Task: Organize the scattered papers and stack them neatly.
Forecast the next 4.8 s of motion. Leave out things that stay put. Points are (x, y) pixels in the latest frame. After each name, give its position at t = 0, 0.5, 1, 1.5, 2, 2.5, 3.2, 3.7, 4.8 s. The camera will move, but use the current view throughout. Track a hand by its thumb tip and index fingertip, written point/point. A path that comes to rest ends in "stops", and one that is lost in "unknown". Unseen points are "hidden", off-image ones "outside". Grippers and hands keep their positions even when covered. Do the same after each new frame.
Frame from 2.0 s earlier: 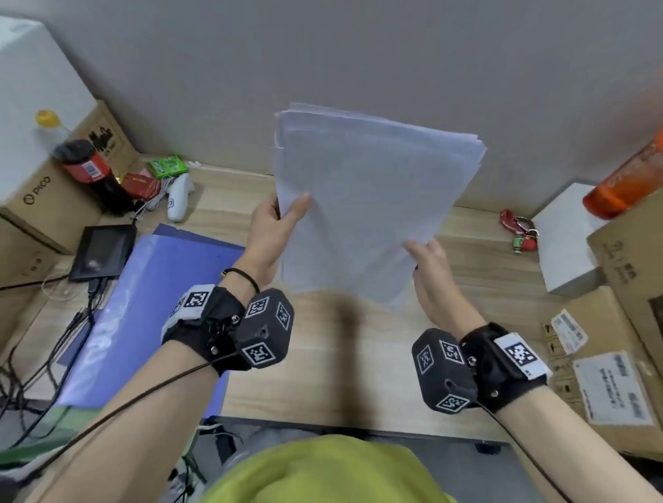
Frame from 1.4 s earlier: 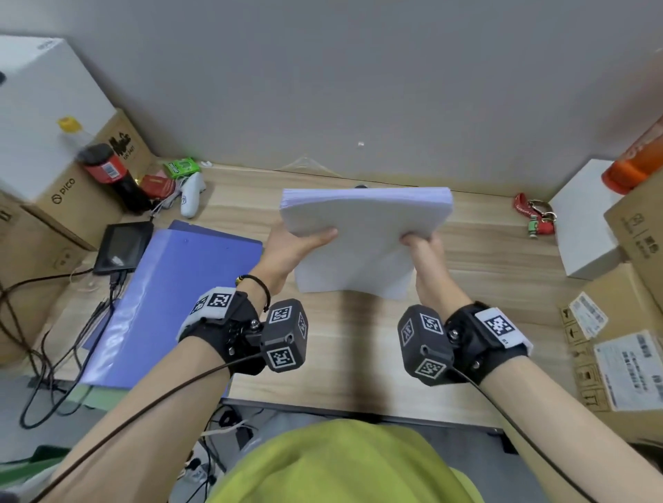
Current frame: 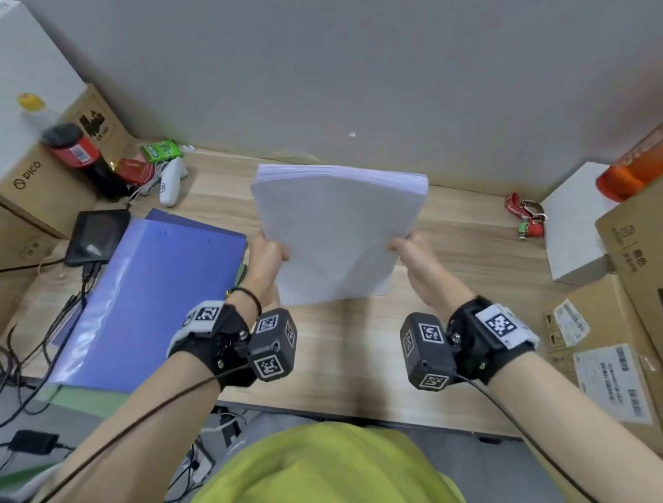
thick stack of white paper: (338, 234) (356, 138) (345, 216) (352, 232) (300, 308) (339, 185) (331, 257) (330, 250) (341, 234)
left hand: (289, 253)/(291, 234) (278, 171)/(276, 152) (287, 227)/(292, 212) (295, 240)/(301, 243) (245, 303)/(252, 291) (259, 184)/(263, 165) (250, 254)/(264, 232) (252, 212)/(253, 207) (244, 218)/(253, 213)
right hand: (388, 246)/(379, 228) (417, 169)/(414, 152) (387, 227)/(382, 228) (375, 251)/(378, 247) (372, 318)/(372, 326) (401, 220)/(393, 208) (394, 281)/(393, 267) (394, 280)/(394, 264) (430, 240)/(419, 243)

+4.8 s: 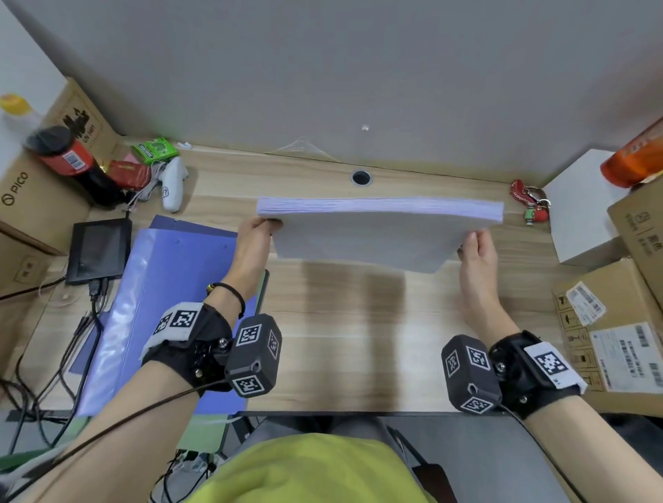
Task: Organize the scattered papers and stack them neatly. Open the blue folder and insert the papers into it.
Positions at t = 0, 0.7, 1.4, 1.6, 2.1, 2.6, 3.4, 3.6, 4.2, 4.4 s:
thick stack of white paper: (375, 234) (343, 239) (406, 236) (421, 256) (472, 240) (466, 229) stops
blue folder: (166, 301) (166, 301) (166, 301) (166, 301) (166, 301) (166, 301) (166, 301) (166, 301) (206, 316) (215, 313)
left hand: (277, 225)/(289, 220) (283, 235)/(282, 229) (371, 264)/(370, 258) (378, 278)/(372, 270) (442, 275)/(440, 246) (456, 245)/(433, 236) (419, 263)/(418, 246) (343, 265)/(353, 253) (153, 313)/(108, 309) (160, 302)/(125, 307)
right hand: (467, 236)/(458, 241) (447, 245)/(446, 251) (420, 289)/(412, 280) (449, 300)/(441, 295) (527, 275)/(518, 280) (521, 269)/(508, 270) (484, 285)/(472, 286) (416, 274)/(408, 275) (264, 297)/(258, 297) (260, 296)/(253, 298)

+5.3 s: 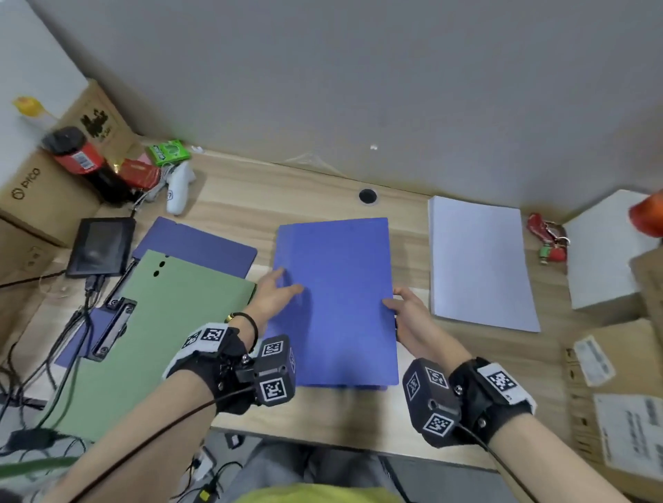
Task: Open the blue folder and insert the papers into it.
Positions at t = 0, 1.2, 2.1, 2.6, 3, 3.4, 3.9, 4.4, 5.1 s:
blue folder: (334, 301) (295, 313) (300, 288) stops
thin sheaf of white paper: hidden hidden hidden hidden hidden hidden hidden (500, 271) (369, 281)
left hand: (301, 283)/(283, 267) (243, 299)/(235, 266) (288, 310)/(287, 287) (417, 295)/(422, 282) (436, 293)/(432, 275) (438, 294)/(450, 278) (434, 295)/(439, 276) (411, 270)/(411, 263) (298, 258)/(302, 247)
right hand: (384, 304)/(382, 298) (382, 348)/(370, 336) (383, 334)/(369, 318) (514, 319)/(508, 308) (516, 321)/(514, 316) (529, 319)/(528, 309) (527, 312)/(521, 307) (539, 328)/(534, 317) (406, 331)/(399, 319)

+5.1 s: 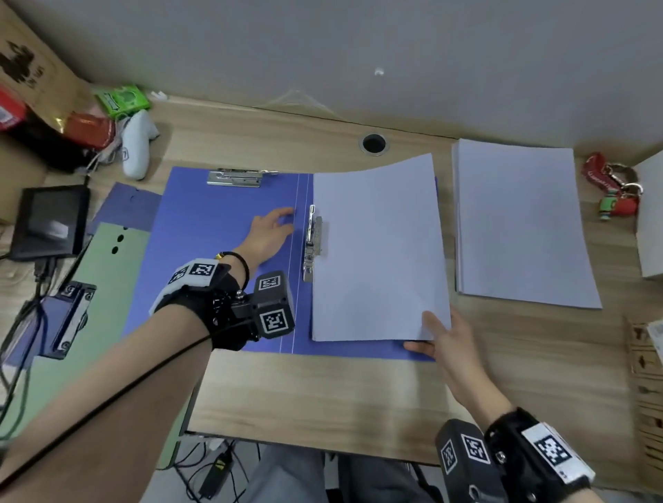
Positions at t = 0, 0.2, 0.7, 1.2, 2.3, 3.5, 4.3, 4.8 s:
thin sheaf of white paper: (378, 254) (378, 256) (378, 256) (383, 262) (340, 236) stops
thin sheaf of white paper: hidden hidden hidden hidden hidden hidden (416, 152) (225, 55)
left hand: (290, 224)/(295, 210) (300, 209)/(303, 209) (300, 211)/(309, 219) (303, 257)/(301, 256) (383, 219)/(387, 214) (481, 235)/(465, 215) (361, 164)/(348, 139) (148, 79)/(135, 46)
right hand: (427, 313)/(418, 298) (421, 317)/(411, 308) (422, 322)/(417, 321) (424, 326)/(415, 318) (602, 288)/(602, 280) (601, 283)/(591, 262) (492, 261)/(484, 225) (307, 140)/(289, 108)

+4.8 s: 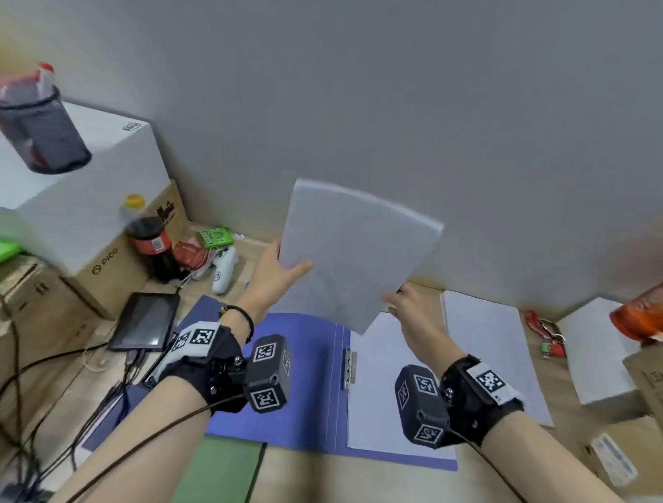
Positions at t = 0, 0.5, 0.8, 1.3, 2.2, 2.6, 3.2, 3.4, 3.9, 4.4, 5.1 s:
thin sheaf of white paper: (352, 254) (310, 304) (295, 355) (290, 368) (287, 352) (283, 345) stops
left hand: (312, 260)/(304, 242) (280, 287)/(277, 271) (261, 332)/(268, 330) (249, 353)/(258, 352) (248, 331)/(261, 318) (242, 328)/(253, 305) (321, 295)/(326, 287) (331, 300)/(326, 297) (288, 277)/(297, 280) (288, 279)/(293, 283) (287, 276)/(286, 274)
right hand: (384, 296)/(376, 279) (353, 314)/(347, 324) (340, 362)/(334, 368) (332, 379)/(332, 379) (333, 357)/(325, 355) (331, 357)/(324, 352) (363, 323)/(361, 339) stops

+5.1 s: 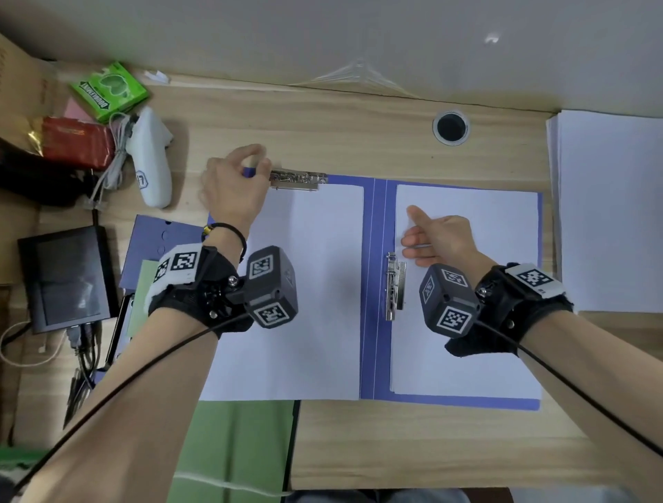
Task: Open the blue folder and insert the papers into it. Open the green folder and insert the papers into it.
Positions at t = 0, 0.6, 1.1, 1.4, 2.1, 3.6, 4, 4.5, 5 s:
blue folder: (376, 286) (376, 286) (379, 293) (394, 324) (460, 297) (454, 204) (471, 218) (461, 222) (461, 222)
thin sheaf of white paper: (290, 285) (290, 285) (284, 302) (347, 322) hidden hidden hidden hidden hidden
left hand: (264, 152)/(263, 144) (252, 159)/(210, 145) (204, 255)/(226, 246) (299, 216)/(314, 226) (399, 330)/(379, 301) (395, 256)/(374, 227) (395, 319)/(405, 287) (256, 358)/(242, 321) (170, 401)/(139, 379)
right hand: (407, 205)/(406, 233) (406, 207)/(405, 233) (411, 214)/(405, 237) (424, 241)/(401, 244) (561, 362)/(542, 337) (521, 310)/(521, 286) (533, 362)/(520, 343) (406, 393)/(389, 389) (295, 383)/(296, 390)

